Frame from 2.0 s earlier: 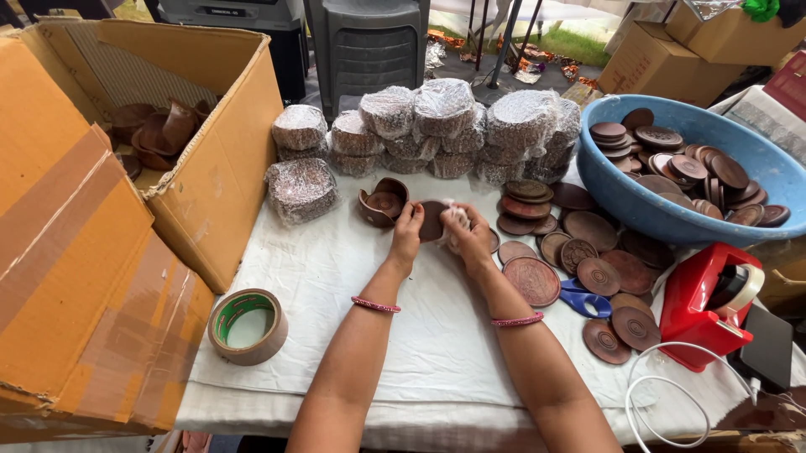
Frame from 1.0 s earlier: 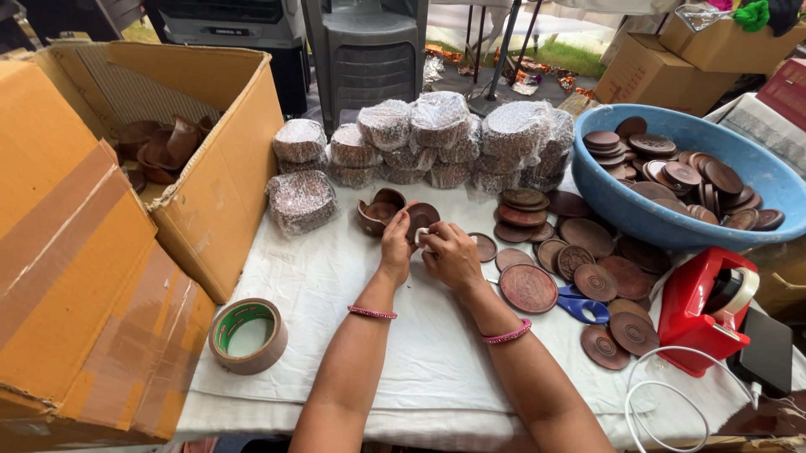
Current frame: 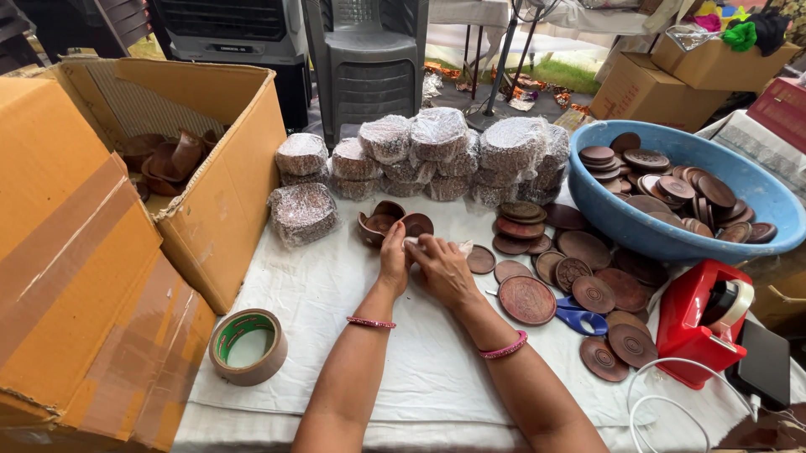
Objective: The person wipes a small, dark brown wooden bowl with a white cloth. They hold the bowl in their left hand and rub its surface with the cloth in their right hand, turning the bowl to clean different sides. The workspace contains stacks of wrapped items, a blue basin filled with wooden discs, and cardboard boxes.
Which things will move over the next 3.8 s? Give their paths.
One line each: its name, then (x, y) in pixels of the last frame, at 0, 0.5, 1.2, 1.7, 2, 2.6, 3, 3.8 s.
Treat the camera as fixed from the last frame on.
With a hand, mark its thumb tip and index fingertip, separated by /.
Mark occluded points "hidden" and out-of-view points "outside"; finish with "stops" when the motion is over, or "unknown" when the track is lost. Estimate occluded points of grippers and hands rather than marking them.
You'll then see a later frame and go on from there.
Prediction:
white cloth: (438, 247) (459, 247) (484, 248) (542, 247) (545, 257) (431, 246) (458, 219) (427, 194)
small dark brown wooden disc: (416, 229) (379, 223) (388, 219) (385, 219) (391, 227) stops
small dark brown wooden disc: hidden hidden hidden hidden hidden (426, 257) (440, 261) (456, 260)
left hand: (397, 225)/(410, 217) (376, 221)/(372, 219) (398, 225)/(387, 206) (396, 232)/(380, 213) (390, 229)/(381, 206) (412, 217)/(433, 214) (438, 227)/(449, 238) (460, 234)/(459, 237)
right hand: (423, 262)/(410, 241) (444, 248)/(434, 236) (453, 242)/(450, 244) (494, 246)/(511, 232) (510, 235)/(517, 237) (434, 256)/(435, 245) (409, 221)/(400, 218) (428, 197)/(423, 188)

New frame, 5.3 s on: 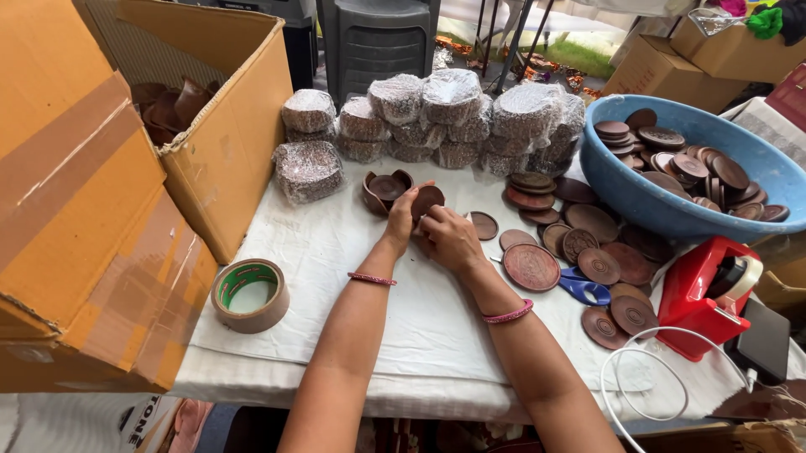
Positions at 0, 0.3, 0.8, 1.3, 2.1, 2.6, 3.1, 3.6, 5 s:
white cloth: (441, 221) (452, 197) (463, 203) (440, 196) (448, 201) (443, 210) (431, 220) (440, 207) (427, 218)
small dark brown wooden disc: (427, 204) (440, 210) (445, 221) (425, 218) (421, 220) (427, 231) (414, 213) (419, 225) (413, 214)
left hand: (412, 190)/(435, 180) (430, 193)/(450, 191) (440, 204)/(452, 204) (419, 198)/(428, 199) (410, 201)/(424, 204) (420, 208)/(425, 212) (402, 206)/(416, 198) (413, 201)/(426, 197) (401, 199)/(418, 193)
right hand: (424, 237)/(425, 228) (453, 204)/(455, 195) (448, 234)/(441, 208) (434, 220)/(429, 198) (437, 221)/(430, 206) (435, 235)/(427, 214) (417, 253)/(415, 244) (424, 235)/(415, 219) (415, 243)/(411, 235)

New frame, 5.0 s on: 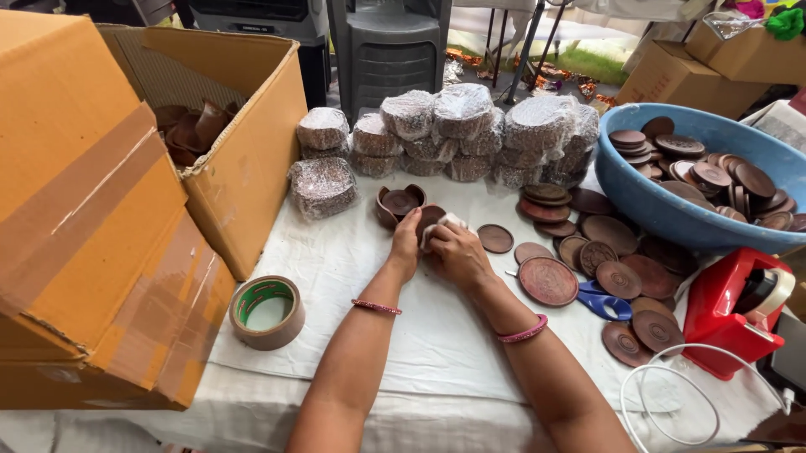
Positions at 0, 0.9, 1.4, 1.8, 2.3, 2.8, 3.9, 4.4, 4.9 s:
white cloth: (443, 226) (446, 229) (445, 202) (470, 201) (448, 213) (473, 211) (472, 214) (445, 214) (434, 228)
small dark brown wooden disc: (429, 223) (430, 222) (434, 225) (446, 229) (430, 236) (450, 237) (395, 200) stops
small brown rimmed wooden disc: (494, 238) (494, 238) (494, 238) (494, 238) (494, 238) hidden (456, 239) (436, 235) (421, 215)
left hand: (417, 209)/(434, 203) (416, 210)/(432, 203) (416, 203)/(450, 196) (451, 226)/(451, 215) (409, 206)/(445, 203) (445, 223)/(462, 225) (457, 234)/(456, 234) (415, 206)/(452, 204) (406, 208)/(419, 198)
right hand: (433, 252)/(428, 244) (452, 240)/(450, 233) (434, 228)/(436, 200) (475, 207)/(480, 193) (428, 241)/(425, 214) (476, 208)/(480, 200) (468, 226)/(479, 203) (435, 231)/(448, 196) (443, 243)/(435, 228)

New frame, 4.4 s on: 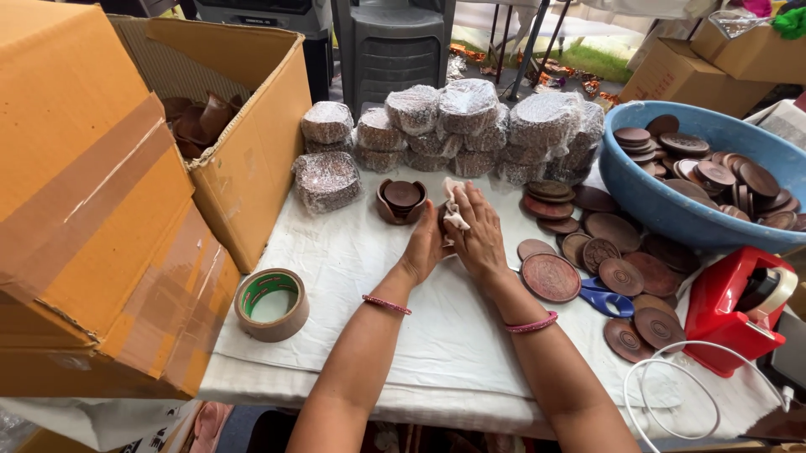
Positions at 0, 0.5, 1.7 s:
white cloth: (453, 205) (441, 219) (465, 208)
small brown rimmed wooden disc: (445, 226) (428, 207) (440, 218)
left hand: (423, 197)/(460, 196) (413, 199)/(426, 189) (428, 202)/(440, 202)
right hand: (444, 223)/(456, 187) (450, 235)/(443, 220) (464, 213)/(462, 207)

